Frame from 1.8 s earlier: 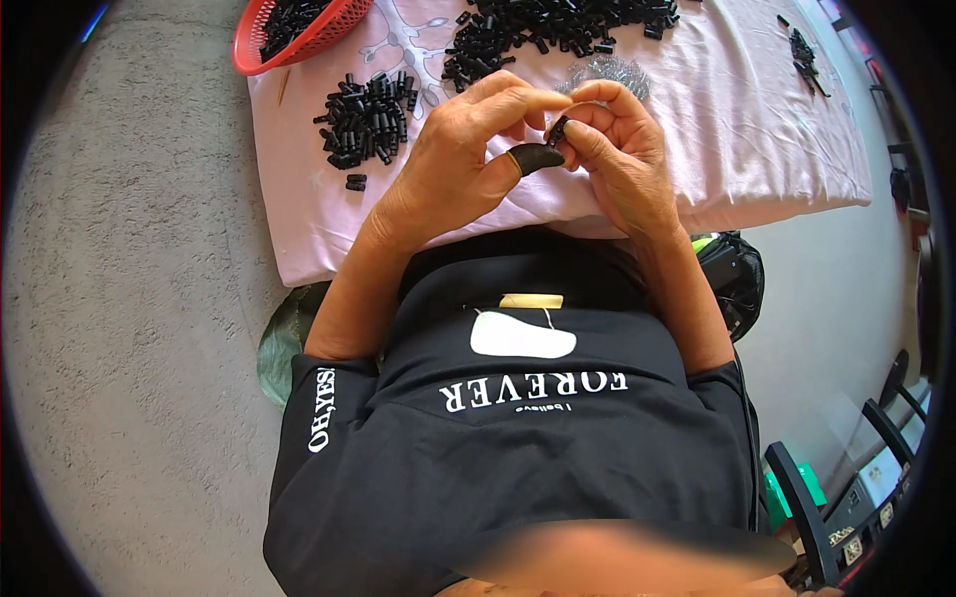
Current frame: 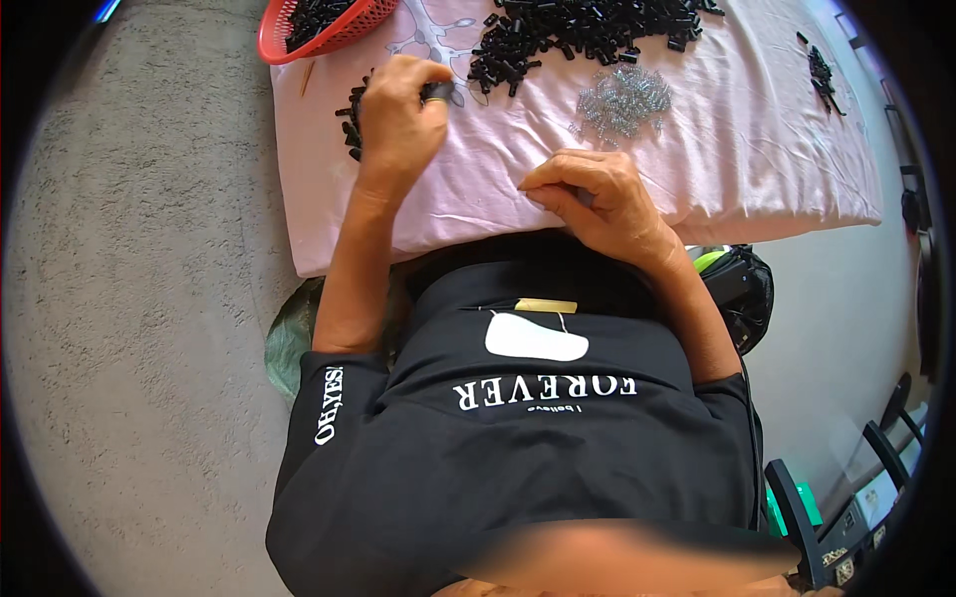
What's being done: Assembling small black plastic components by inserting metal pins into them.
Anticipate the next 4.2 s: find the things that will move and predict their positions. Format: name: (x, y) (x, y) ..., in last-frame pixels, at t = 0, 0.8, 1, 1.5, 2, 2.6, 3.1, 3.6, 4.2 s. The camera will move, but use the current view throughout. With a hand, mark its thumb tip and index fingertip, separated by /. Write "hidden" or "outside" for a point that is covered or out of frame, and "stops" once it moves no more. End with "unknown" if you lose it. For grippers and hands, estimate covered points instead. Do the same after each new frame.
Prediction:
left hand: (431, 96)/(446, 76) (541, 124)/(565, 115) (521, 127)/(535, 115) (490, 70)/(511, 55) (479, 113)/(498, 100) (485, 119)/(511, 104) (514, 103)/(536, 92) (583, 43)/(611, 30) (601, 49)/(623, 48)
right hand: (540, 190)/(534, 180) (533, 240)/(532, 222) (534, 237)/(532, 218) (536, 235)/(530, 216) (537, 229)/(534, 210) (537, 231)/(534, 212) (539, 235)/(535, 220) (536, 229)/(533, 213) (537, 226)/(534, 212)

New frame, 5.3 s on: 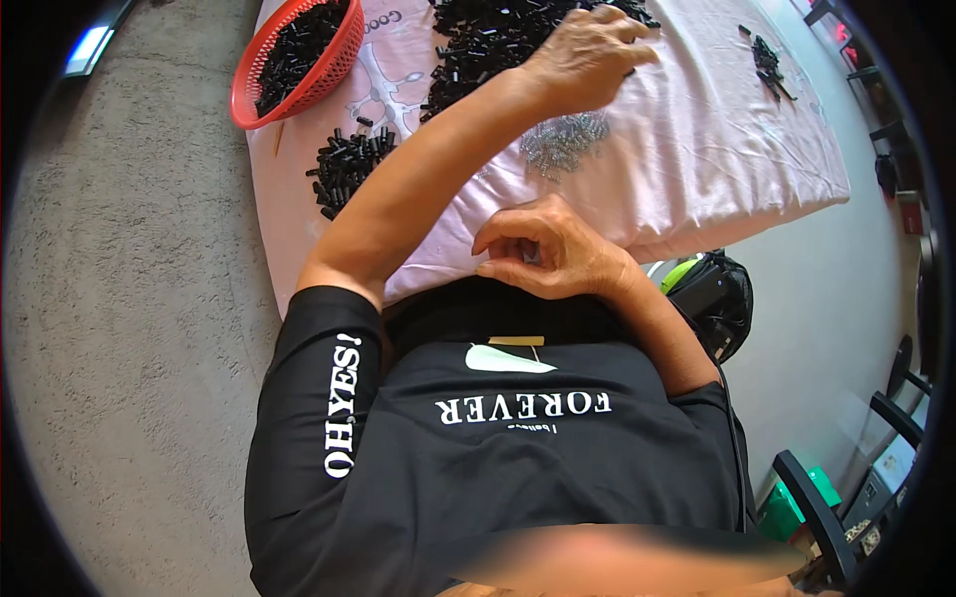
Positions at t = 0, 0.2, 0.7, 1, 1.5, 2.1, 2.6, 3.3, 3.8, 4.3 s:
left hand: (640, 67)/(653, 61) (611, 65)/(616, 56) (509, 59)/(527, 52) (492, 82)/(519, 67) (516, 108)/(530, 92) (492, 179)/(502, 160) (539, 89)/(561, 81) (525, 73)/(544, 61) (437, 167)/(448, 150) (472, 183)/(474, 166)
right hand: (487, 270)/(485, 255) (487, 275)/(483, 257) (490, 269)/(487, 251) (493, 268)/(488, 252) (487, 267)/(484, 250) (516, 183)/(519, 167) (525, 183)/(521, 169) (522, 184)/(518, 168) (532, 174)/(524, 156) (529, 171)/(521, 159)

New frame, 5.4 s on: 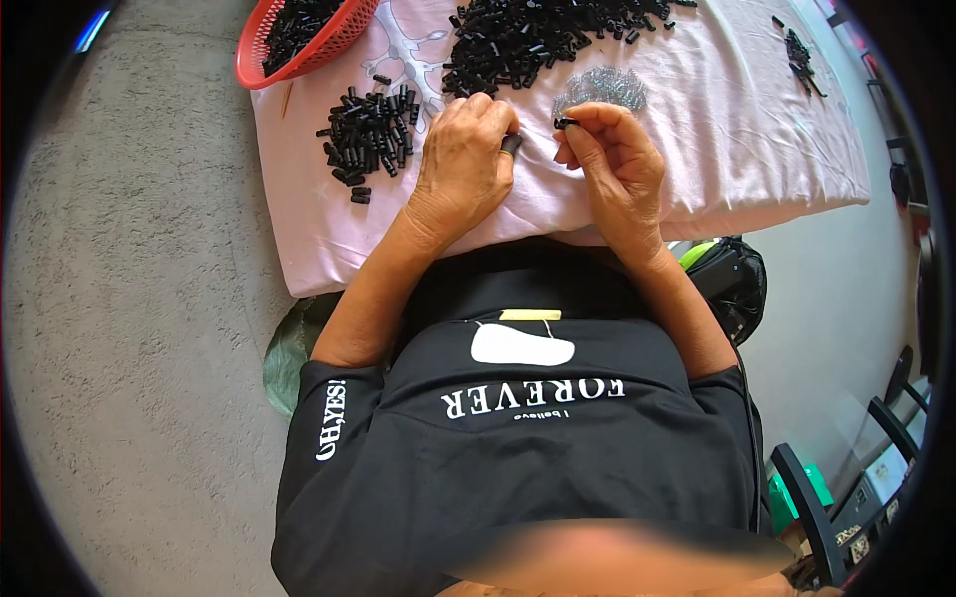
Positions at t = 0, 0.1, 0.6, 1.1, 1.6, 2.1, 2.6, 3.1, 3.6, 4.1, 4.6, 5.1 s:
black plastic barrel housing: (565, 122) (562, 124) (560, 128) (554, 132) (561, 125) (561, 125) (555, 131) (556, 136) (555, 145) (557, 150) (564, 147) (564, 157)
small black plastic plunger: hidden hidden hidden hidden (493, 148) (533, 139) (543, 135) (547, 142) (548, 153) (552, 156) (557, 160) (561, 173)
left hand: (502, 139)/(508, 130) (499, 135)/(507, 125) (526, 139)/(537, 124) (518, 138)/(525, 124) (474, 157)/(487, 142) (514, 148)/(518, 134) (526, 148)/(530, 133) (528, 153)/(532, 141) (509, 173)/(531, 162) (510, 177)/(536, 164) (526, 168)/(547, 142) (550, 175)/(574, 135)
right hand: (567, 133)/(565, 115) (565, 132)/(564, 116) (563, 133)/(559, 118) (561, 135)/(553, 123) (569, 130)/(560, 116) (566, 129)/(559, 116) (561, 135)/(553, 123) (565, 138)/(552, 122) (563, 148)/(549, 133) (566, 147)/(550, 129) (576, 144)/(566, 128) (573, 150)/(566, 112)

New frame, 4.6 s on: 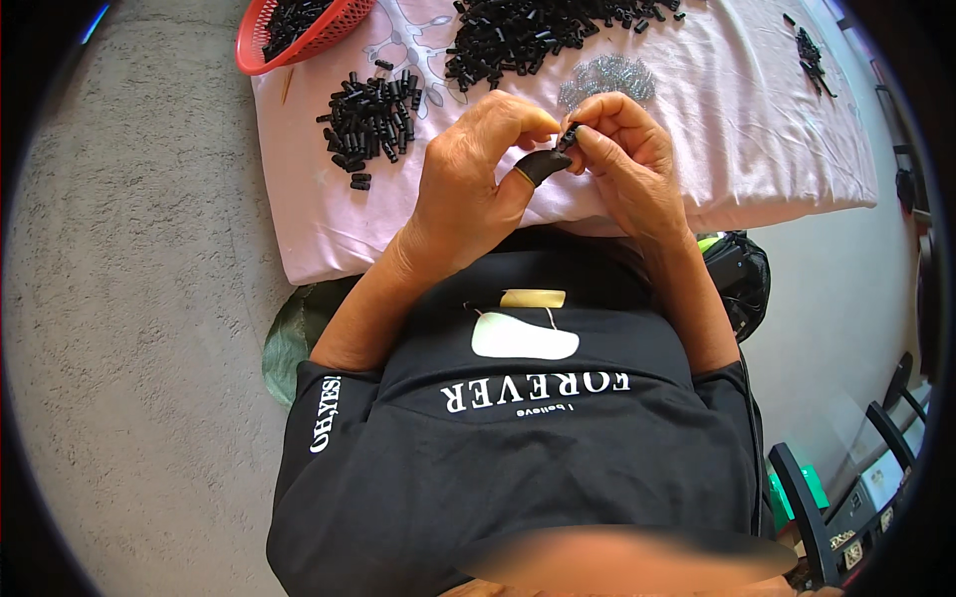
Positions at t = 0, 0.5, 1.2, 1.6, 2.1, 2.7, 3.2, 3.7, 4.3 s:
black plastic barrel housing: (569, 134) (569, 145) (569, 160) (472, 100) hidden hidden hidden hidden hidden
black plastic barrel housing: hidden hidden hidden hidden hidden hidden hidden (536, 81) (599, 95)
left hand: (530, 155)/(552, 129) (555, 163)/(579, 122) (550, 165)/(580, 137) (454, 120)/(473, 85) (447, 121)/(470, 97) (537, 128)/(552, 114) (489, 83)/(509, 69) (521, 92)/(523, 79) (534, 99)/(550, 84)
right hand: (581, 131)/(572, 116) (578, 138)/(572, 99) (579, 151)/(570, 103) (601, 113)/(587, 86) (656, 104)/(640, 86) (671, 94)/(663, 83) (658, 93)/(653, 84) (632, 95)/(628, 84) (607, 98)/(601, 82)

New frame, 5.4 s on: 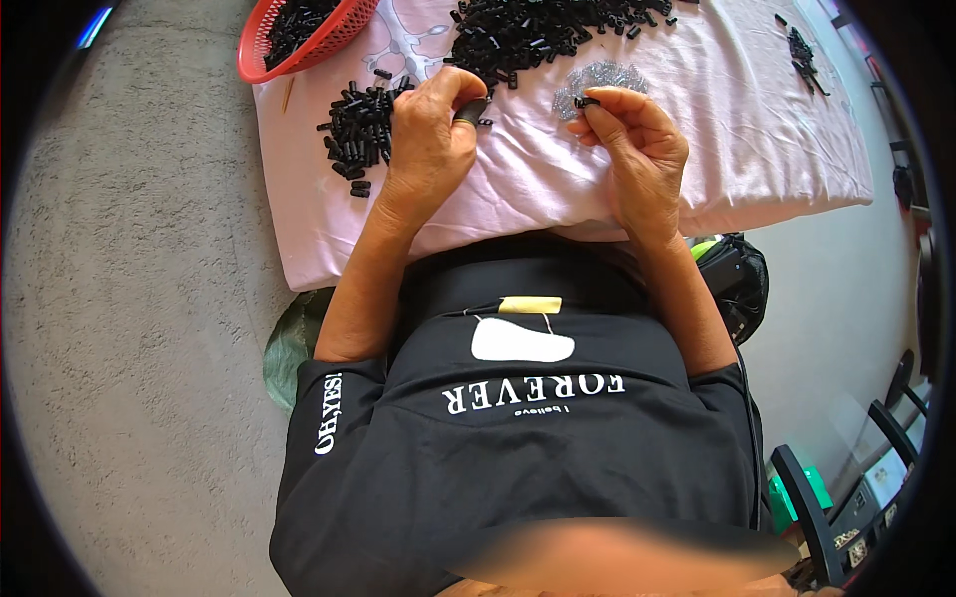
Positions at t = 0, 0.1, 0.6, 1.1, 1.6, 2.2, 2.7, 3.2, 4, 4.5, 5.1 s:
black plastic barrel housing: (584, 101) (580, 103) (581, 101) (575, 104) (571, 107) (568, 112) (569, 108) (565, 113) (568, 121) (569, 126) (567, 138)
small black plastic plunger: (485, 121) (485, 121) (485, 121) (485, 121) (485, 121) (485, 121) (501, 117) (554, 118) (561, 126) (561, 138) hidden
left hand: (469, 113)/(478, 93) (466, 113)/(477, 95) (450, 134)/(473, 112) (478, 127)/(490, 114) (531, 116)/(537, 103) (466, 122)/(484, 102) (486, 131)/(494, 113) (534, 128)/(545, 112) (544, 138)/(552, 127) (546, 150)/(561, 111) (537, 155)/(574, 123)
right hand: (592, 111)/(589, 93) (587, 113)/(584, 95) (589, 110)/(582, 94) (584, 111)/(576, 96) (580, 111)/(569, 98) (578, 113)/(565, 103) (579, 112)/(565, 101) (576, 113)/(561, 106) (576, 122)/(563, 112) (575, 121)/(567, 98) (576, 127)/(569, 102)

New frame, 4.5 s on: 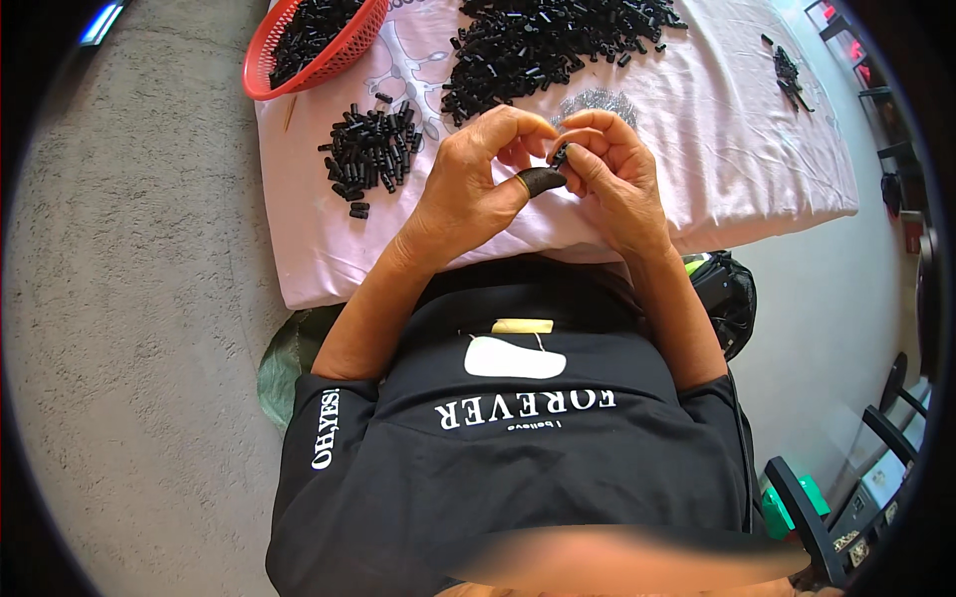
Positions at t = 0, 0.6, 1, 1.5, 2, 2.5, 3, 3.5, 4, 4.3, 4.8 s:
black plastic barrel housing: hidden hidden hidden hidden hidden (517, 110) (520, 126) (558, 125) (603, 126) stops
left hand: (540, 175)/(554, 138) (531, 181)/(567, 150) (528, 177)/(552, 146) (415, 135)/(426, 112) (502, 121)/(505, 112) (500, 118)/(515, 100) (516, 135)/(519, 116) (541, 171)/(538, 158) (520, 138)/(539, 124) (525, 138)/(548, 123) (517, 138)/(537, 122)
right hand: (568, 148)/(561, 125) (568, 154)/(562, 129) (561, 153)/(554, 126) (608, 134)/(589, 119) (638, 124)/(633, 113) (616, 128)/(611, 119) (595, 131)/(593, 122) (545, 170)/(542, 153) (605, 132)/(607, 116) stops

